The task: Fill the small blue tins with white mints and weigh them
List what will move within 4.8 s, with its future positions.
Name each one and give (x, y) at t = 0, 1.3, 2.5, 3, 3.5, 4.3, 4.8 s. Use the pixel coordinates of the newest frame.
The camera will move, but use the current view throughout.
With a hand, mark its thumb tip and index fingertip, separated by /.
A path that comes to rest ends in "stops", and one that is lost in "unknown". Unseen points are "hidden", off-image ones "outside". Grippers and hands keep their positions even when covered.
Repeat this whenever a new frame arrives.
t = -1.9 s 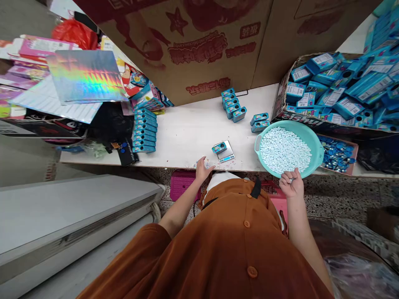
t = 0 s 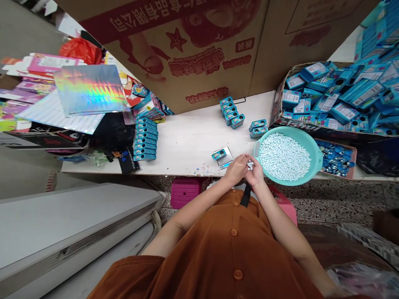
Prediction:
handful of white mints: (250, 164) (242, 159) (238, 156) (247, 167) (249, 168) (248, 169) (241, 170)
left hand: (246, 165)/(250, 161) (225, 156)/(226, 155) (239, 161)/(238, 157) (249, 172)/(249, 171) (238, 172)/(239, 171) (225, 159)/(224, 157) (240, 173)/(240, 168)
right hand: (251, 157)/(249, 152) (243, 152)/(241, 150) (239, 149)/(234, 147) (247, 160)/(244, 158) (251, 162)/(249, 162) (250, 163)/(246, 161) (244, 162)/(237, 160)

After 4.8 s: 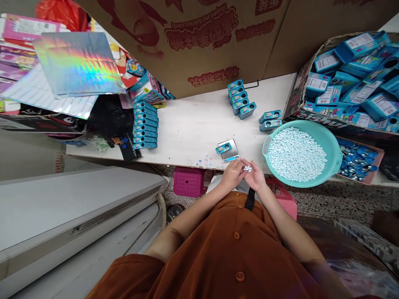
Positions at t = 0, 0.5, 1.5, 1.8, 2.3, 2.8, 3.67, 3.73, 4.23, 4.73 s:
handful of white mints: (247, 169) (248, 171) (247, 172) (244, 169) (242, 166) (238, 165) (233, 179) (233, 179) (241, 177) (245, 174)
left hand: (246, 172)/(245, 166) (243, 174)/(247, 169) (243, 174)/(245, 170) (240, 171)/(242, 169) (225, 149)/(225, 148) (228, 152)/(228, 148) (228, 181)/(231, 179) (228, 181)/(231, 179) (231, 166)/(231, 162) (235, 119)/(232, 118)
right hand: (251, 160)/(244, 158) (250, 163)/(244, 161) (248, 163)/(243, 160) (246, 161)/(240, 158) (245, 160)/(242, 156) (243, 159)/(240, 155) (233, 172)/(230, 168) (234, 172)/(230, 168) (243, 169)/(242, 174) unknown

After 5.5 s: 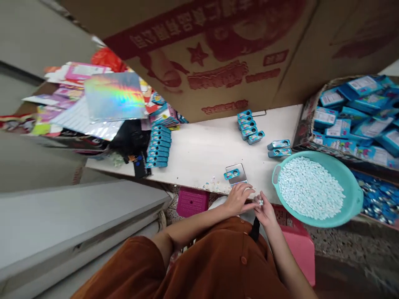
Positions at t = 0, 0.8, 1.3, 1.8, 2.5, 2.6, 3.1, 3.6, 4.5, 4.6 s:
small blue tin: (232, 174) (166, 180) (156, 170) stops
small blue tin: (256, 137) (256, 137) (256, 137) (256, 137) (258, 142) (258, 148) (235, 174) stops
handful of white mints: (261, 202) (255, 209) (243, 218) (247, 224) (299, 249) (304, 242) (304, 226) (310, 233) (305, 231) (303, 229)
left hand: (256, 205)/(254, 189) (161, 184)/(165, 179) (150, 174)/(148, 166) (202, 174)/(204, 166) (257, 143)/(261, 143) (254, 150)/(258, 149) (235, 177)/(234, 169) (231, 187)/(224, 172) (225, 191)/(217, 181) (226, 191)/(218, 181)
right hand: (260, 192)/(260, 198) (254, 198)/(258, 207) (241, 206)/(245, 215) (249, 213)/(251, 222) (300, 240)/(300, 249) (305, 232)/(305, 242) (305, 216)/(306, 223) (310, 222)/(312, 231) (306, 222)/(307, 228) (306, 221)/(305, 226)

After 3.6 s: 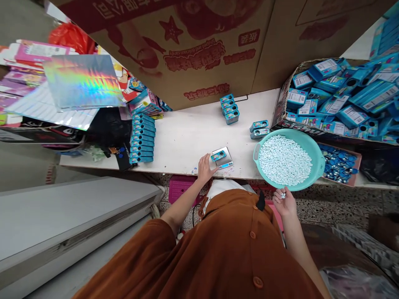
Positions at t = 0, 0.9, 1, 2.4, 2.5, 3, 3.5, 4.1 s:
handful of white mints: (283, 195) (280, 194) (278, 193) (262, 180) stops
left hand: (218, 167)/(210, 154) (212, 172)/(204, 163) (213, 171)/(205, 163) (223, 157)/(222, 156) (223, 155)/(222, 154) (207, 166)/(205, 163) (207, 167)/(205, 165) (219, 160)/(218, 153)
right hand: (283, 186)/(285, 193) (281, 187)/(281, 191) (281, 186)/(280, 189) (265, 175)/(263, 170) (265, 175)/(263, 171) (271, 175)/(268, 172) (270, 174)/(266, 171) (266, 174)/(264, 171)

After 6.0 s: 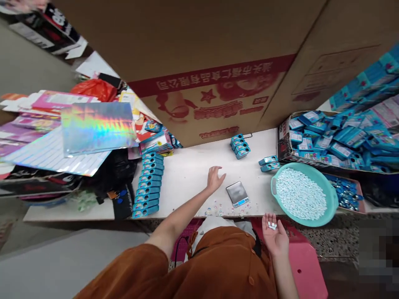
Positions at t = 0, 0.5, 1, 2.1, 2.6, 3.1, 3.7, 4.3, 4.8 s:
small blue tin: (243, 152) (245, 153) (239, 178) (239, 192) (239, 192) (263, 194) (304, 197) stops
handful of white mints: (272, 225) (300, 230) (302, 218) (287, 246) (290, 243) (310, 226) (300, 192) (301, 195) (302, 197)
left hand: (224, 174)/(222, 169) (244, 157)/(245, 155) (239, 181)/(238, 173) (223, 217)/(221, 205) (226, 209)/(223, 199) unknown
right hand: (277, 220)/(275, 216) (304, 224)/(301, 220) (306, 214)/(302, 210) (294, 243)/(291, 236) (296, 239)/(293, 233) (315, 222)/(311, 217) (302, 187)/(301, 184) (304, 190)/(303, 188) (305, 190)/(303, 188)

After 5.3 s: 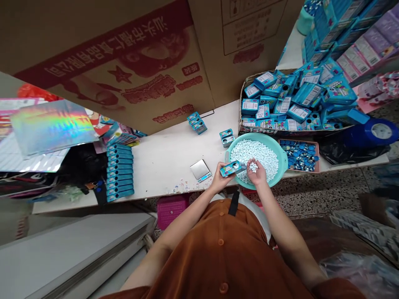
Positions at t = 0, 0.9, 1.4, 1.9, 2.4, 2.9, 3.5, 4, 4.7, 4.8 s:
small blue tin: (232, 169) (191, 166) (193, 169) stops
handful of white mints: (253, 167) (256, 170) (258, 173) (259, 172) (256, 172) (255, 171) (254, 173) (222, 168) (197, 162) (196, 163)
left hand: (236, 175)/(227, 169) (195, 170)/(188, 167) (196, 172)/(191, 169) (197, 182)/(188, 175) (197, 203)/(190, 200) (194, 194)/(188, 192) (196, 194)/(191, 192) (188, 187)/(185, 185) (188, 179)/(185, 172) (188, 179)/(185, 172)
right hand: (256, 161)/(254, 160) (258, 165)/(256, 162) (261, 168)/(258, 165) (261, 167)/(258, 165) (258, 167)/(256, 165) (257, 165)/(254, 163) (254, 165)/(252, 167) (224, 157)/(223, 165) (202, 153)/(199, 162) (202, 154)/(199, 162)

